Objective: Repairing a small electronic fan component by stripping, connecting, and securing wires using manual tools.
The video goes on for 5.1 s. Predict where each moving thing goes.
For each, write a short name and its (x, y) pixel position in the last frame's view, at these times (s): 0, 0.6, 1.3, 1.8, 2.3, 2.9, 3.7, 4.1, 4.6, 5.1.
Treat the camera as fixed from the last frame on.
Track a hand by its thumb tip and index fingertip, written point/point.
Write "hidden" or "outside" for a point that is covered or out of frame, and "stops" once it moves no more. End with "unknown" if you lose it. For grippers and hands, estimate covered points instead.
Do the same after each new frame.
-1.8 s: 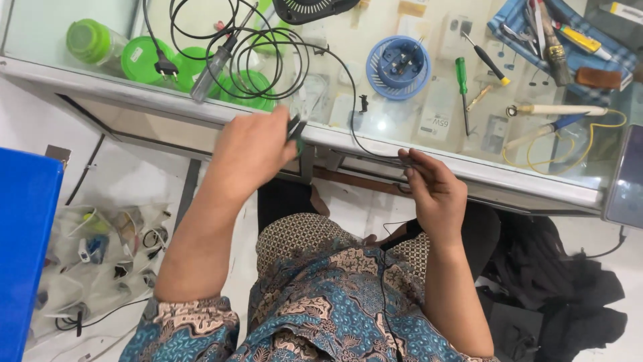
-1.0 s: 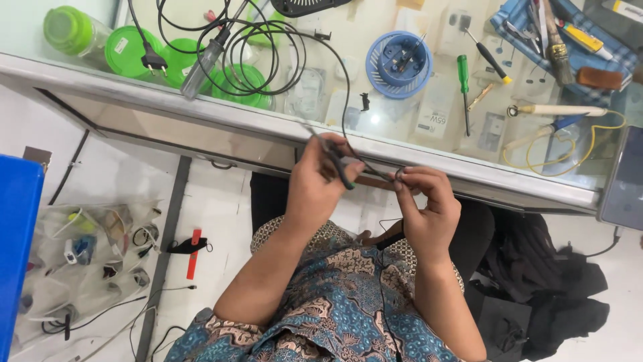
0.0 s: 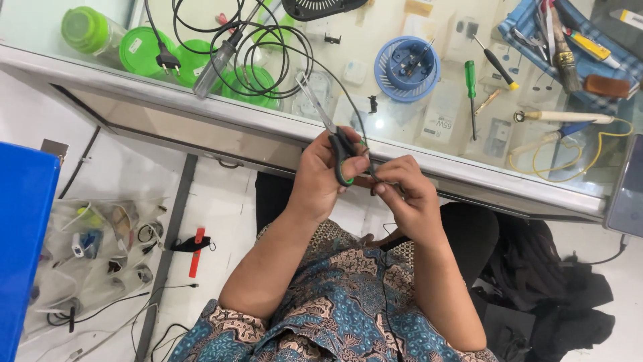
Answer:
scissors with black and green handles: (334, 138) (334, 148) (355, 193) (345, 200) (344, 187) (358, 205) (369, 215) (369, 215) (365, 217) (362, 233)
left hand: (368, 159)/(357, 140) (364, 158)/(349, 143) (355, 207)/(356, 185) (356, 219)/(347, 212) (365, 200)/(362, 181) (377, 207)/(370, 197) (370, 232)/(362, 223) (371, 234)/(360, 229) (358, 233)/(353, 228) (362, 255)/(363, 251)
right hand: (376, 182)/(373, 181) (378, 175)/(372, 174) (368, 180)/(365, 181) (372, 183)/(366, 184) (371, 196)/(372, 202) (387, 189)/(384, 186) (395, 182)/(400, 177) (396, 181)/(398, 176) (406, 168)/(393, 174) (395, 187)/(384, 183)

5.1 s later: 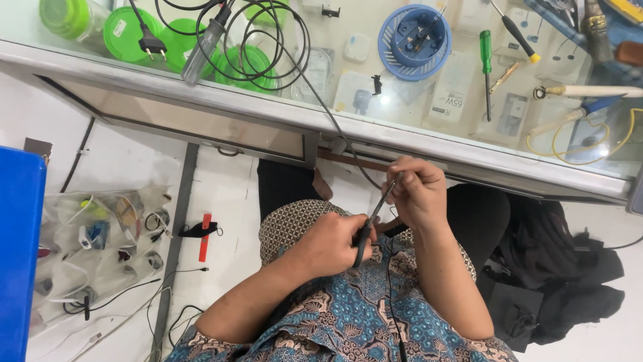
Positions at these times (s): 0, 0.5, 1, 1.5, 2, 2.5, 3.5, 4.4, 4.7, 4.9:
scissors with black and green handles: (370, 223) (360, 214) (360, 214) (357, 212) (354, 210) (280, 128) (383, 72) (366, 65) stops
black power cord with plug: (271, 48) (272, 50) (274, 51) (274, 51) (274, 50) (258, 40) (276, 39) (275, 34) (277, 31) (280, 31)
left hand: (370, 246)/(371, 241) (353, 231)/(349, 222) (341, 235)/(348, 222) (337, 231)/(347, 217) (338, 228)/(343, 216) (283, 159)/(276, 122) (394, 80)/(378, 75) (424, 151)/(430, 143) (423, 121)/(428, 118) (426, 116)/(431, 119)
right hand: (405, 173)/(392, 169) (394, 173)/(394, 171) (397, 179)/(398, 176) (398, 179)/(396, 177) (396, 178)/(398, 176) (429, 181)/(428, 178) (413, 178)/(408, 178) (428, 152)/(432, 142) (444, 116)/(437, 118) (460, 98)/(452, 105)

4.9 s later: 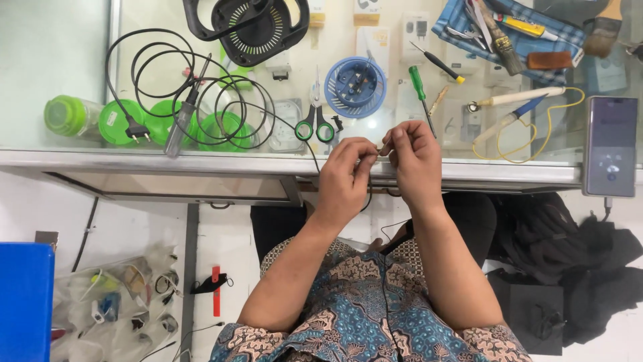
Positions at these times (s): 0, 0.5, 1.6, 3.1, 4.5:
left hand: (370, 151)/(374, 152) (363, 159)/(366, 158) (369, 138)/(377, 114) (375, 131)/(370, 116) (339, 112)/(344, 107)
right hand: (399, 128)/(395, 135) (402, 124)/(383, 127) (387, 141)/(379, 166) (391, 135)/(385, 137) (386, 135)/(384, 137)

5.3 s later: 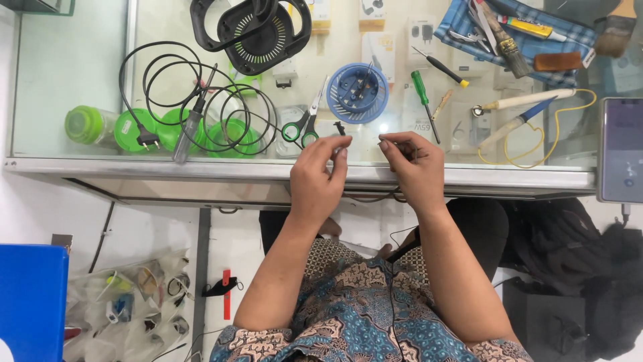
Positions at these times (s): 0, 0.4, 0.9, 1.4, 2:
left hand: (344, 148)/(350, 137) (389, 152)/(404, 151) (374, 146)/(377, 143) (361, 152)/(359, 152) (353, 153)/(353, 161)
right hand: (383, 143)/(382, 137) (380, 154)/(378, 156) (380, 149)/(372, 146) (371, 165)/(366, 168) (371, 163)/(365, 170)

